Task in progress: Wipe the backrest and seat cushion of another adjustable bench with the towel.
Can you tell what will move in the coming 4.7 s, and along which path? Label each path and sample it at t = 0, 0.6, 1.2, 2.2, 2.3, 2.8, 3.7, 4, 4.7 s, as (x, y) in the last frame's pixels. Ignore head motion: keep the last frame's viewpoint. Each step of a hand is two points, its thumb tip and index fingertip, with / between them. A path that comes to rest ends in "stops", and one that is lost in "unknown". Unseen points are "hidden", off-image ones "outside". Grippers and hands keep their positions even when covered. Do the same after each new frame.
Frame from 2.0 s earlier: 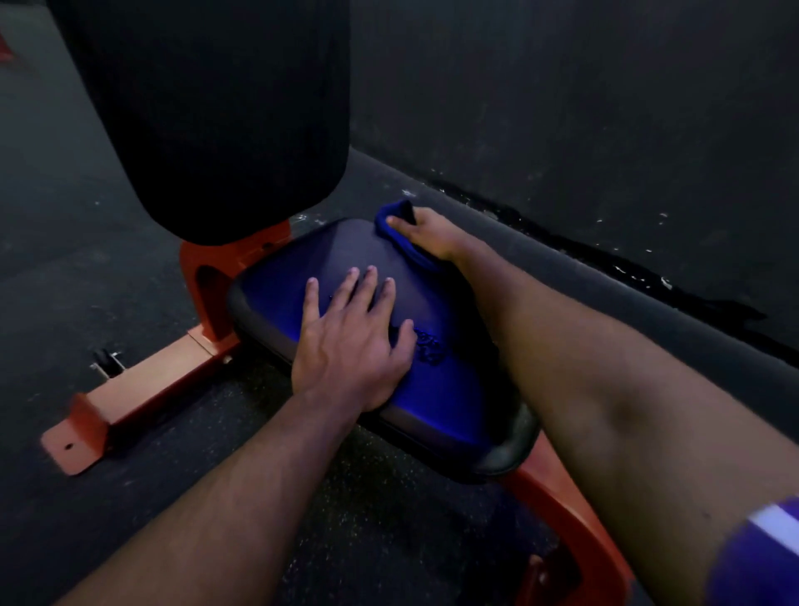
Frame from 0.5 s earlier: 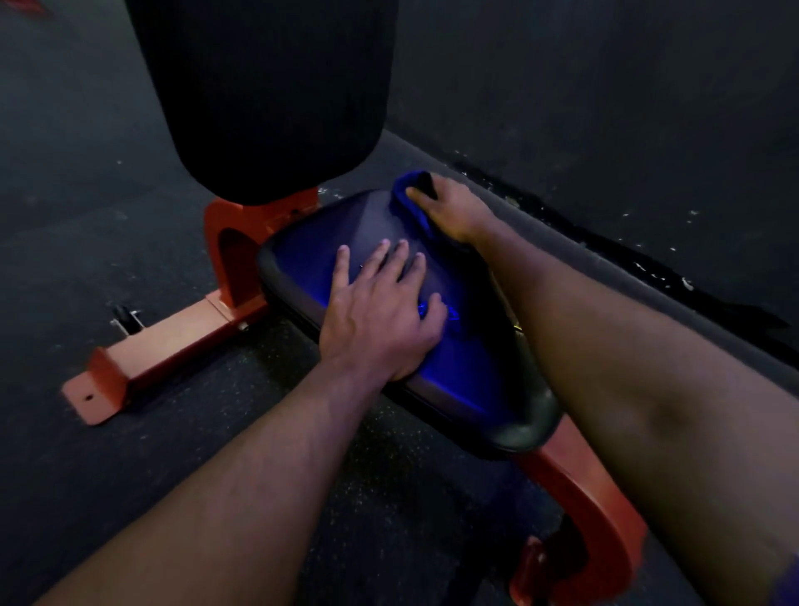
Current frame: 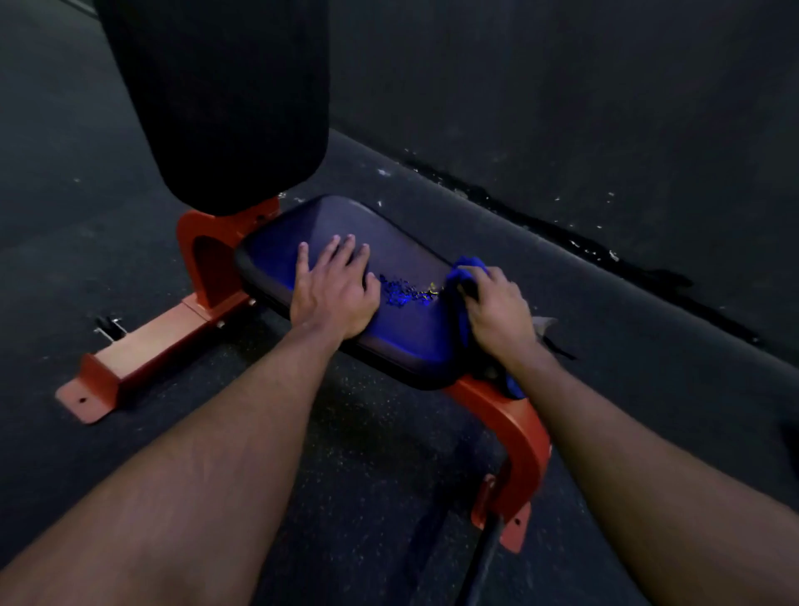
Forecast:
blue towel with dark trim: (472, 306) (459, 294) (474, 308) (458, 327) (460, 330) (473, 293) (402, 235) (395, 239) (358, 229)
left hand: (369, 270)/(360, 240) (362, 299)/(347, 270) (346, 289)/(320, 257) (345, 290)/(321, 258) (344, 289)/(320, 256) (294, 255)/(271, 228) (292, 259)/(275, 233) (291, 259)/(275, 232) (208, 119)/(243, 83)
right hand: (465, 298)/(465, 273) (463, 296)/(468, 275) (422, 340)/(403, 308) (396, 357)/(385, 317) (405, 349)/(392, 311) (410, 301)/(400, 274) (340, 228)/(336, 209) (392, 241)/(392, 224) (339, 199)/(338, 182)

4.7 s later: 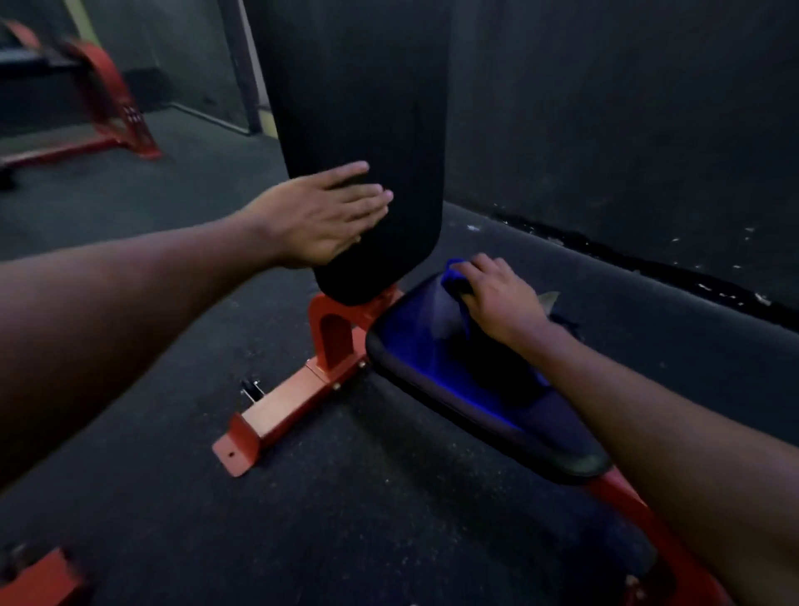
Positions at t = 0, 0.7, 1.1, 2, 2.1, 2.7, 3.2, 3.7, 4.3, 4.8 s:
blue towel with dark trim: (481, 312) (523, 334) (460, 322) (579, 410) (662, 499) (590, 548) (568, 563) (526, 506) (521, 460) (464, 414)
left hand: (363, 240)/(387, 205) (371, 229)/(384, 195) (368, 225)/(381, 192) (439, 295)/(435, 238) (503, 378)/(484, 316) (472, 444)/(447, 403) (511, 400)/(509, 360) (547, 414)/(586, 392) (553, 412)/(582, 395) (553, 411)/(587, 396)
right hand: (462, 287)/(460, 269) (452, 342)/(442, 318) (402, 366)/(374, 341) (567, 399)/(545, 373) (667, 447)/(657, 415) (594, 532)/(580, 475) (623, 513)/(632, 502) (597, 496)/(609, 492) (585, 468)/(595, 491) (478, 407)/(502, 447)

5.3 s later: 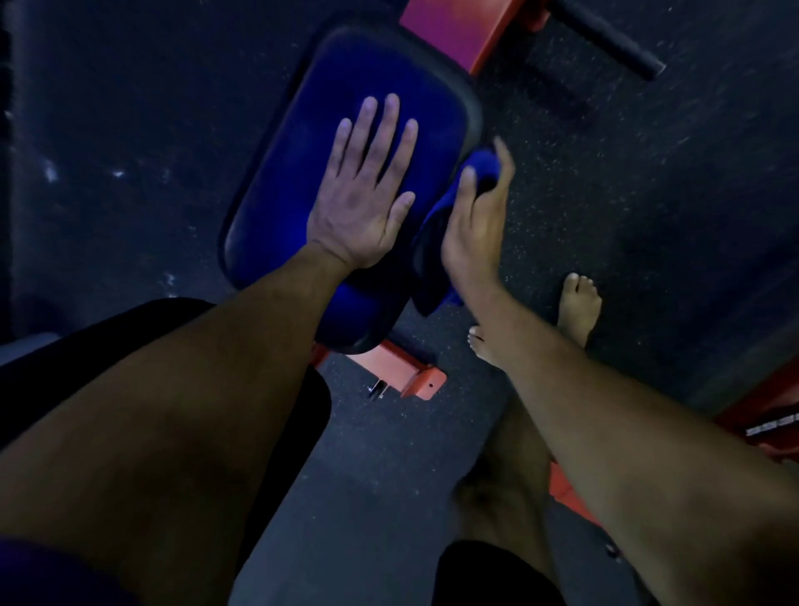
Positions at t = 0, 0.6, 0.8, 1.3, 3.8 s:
blue towel with dark trim: (443, 227) (396, 303) (421, 265) (448, 202) (305, 423)
left hand: (409, 186)/(398, 121) (405, 185)/(401, 118) (405, 184)/(403, 120) (403, 190)/(400, 125) outside
right hand: (467, 171)/(490, 148) (393, 298)/(432, 270) (421, 243)/(456, 220) (444, 206)/(478, 171) (236, 420)/(222, 367)

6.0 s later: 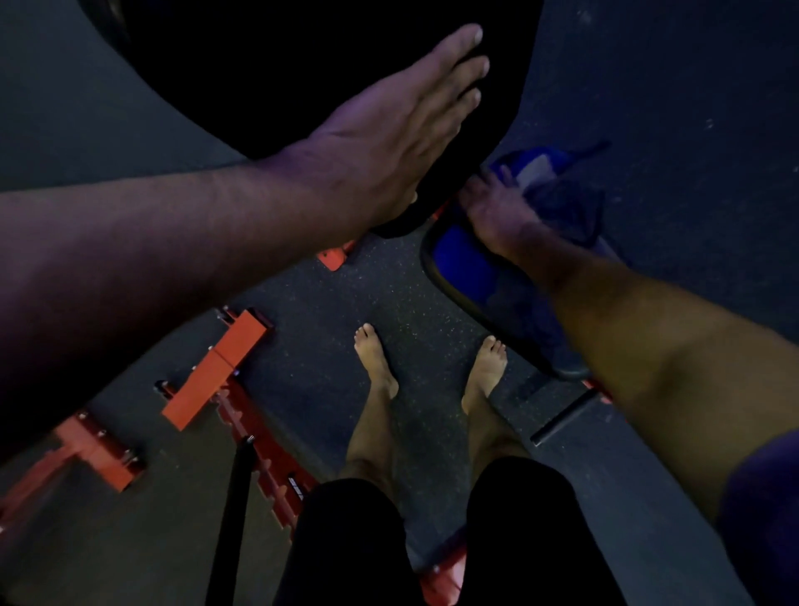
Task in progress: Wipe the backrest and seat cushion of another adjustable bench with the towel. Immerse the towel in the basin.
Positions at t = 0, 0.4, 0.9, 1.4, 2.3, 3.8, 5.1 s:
blue towel with dark trim: (543, 194) (526, 205) (479, 235) (581, 227) hidden hidden hidden
right hand: (484, 208)/(467, 182) (463, 228)/(438, 206) (439, 266)/(418, 249) (569, 191)/(544, 158) unknown

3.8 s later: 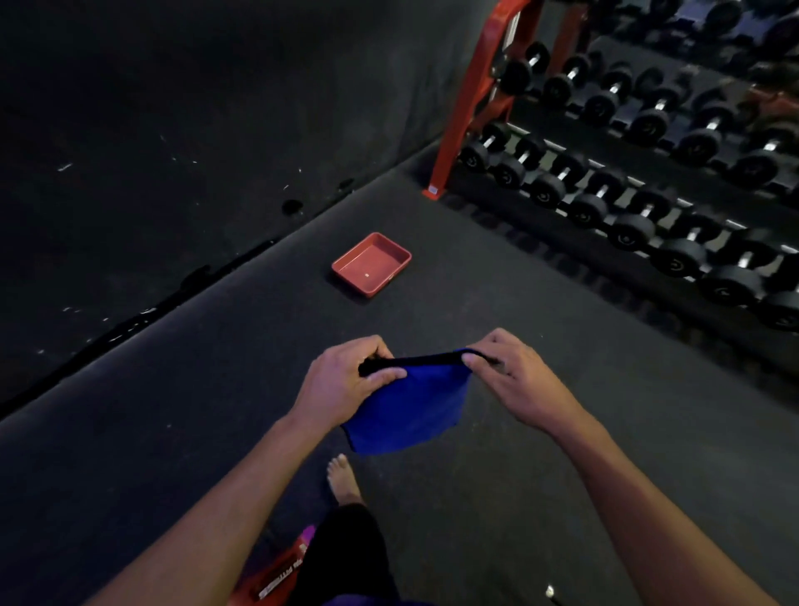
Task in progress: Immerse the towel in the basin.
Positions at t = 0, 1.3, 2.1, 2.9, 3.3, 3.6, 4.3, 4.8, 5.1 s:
blue towel with dark trim: (409, 400) (382, 111) (358, 39) (362, 59) (349, 71) (343, 60) (358, 14) (358, 78) (360, 119)
left hand: (402, 371)/(390, 367) (360, 118)/(361, 103) (343, 27)/(338, 32) (352, 47)/(357, 53) (345, 51)/(348, 56) (334, 46)/(338, 49) (331, 20)/(337, 2) (324, 85)/(342, 71) (332, 119)/(342, 113)
right hand: (466, 354)/(459, 369) (407, 94)/(406, 90) (387, 24)/(386, 18) (394, 30)/(401, 31) (370, 68)/(374, 86) (367, 51)/(364, 57) (382, 15)/(379, 0) (392, 77)/(374, 75) (388, 119)/(379, 122)

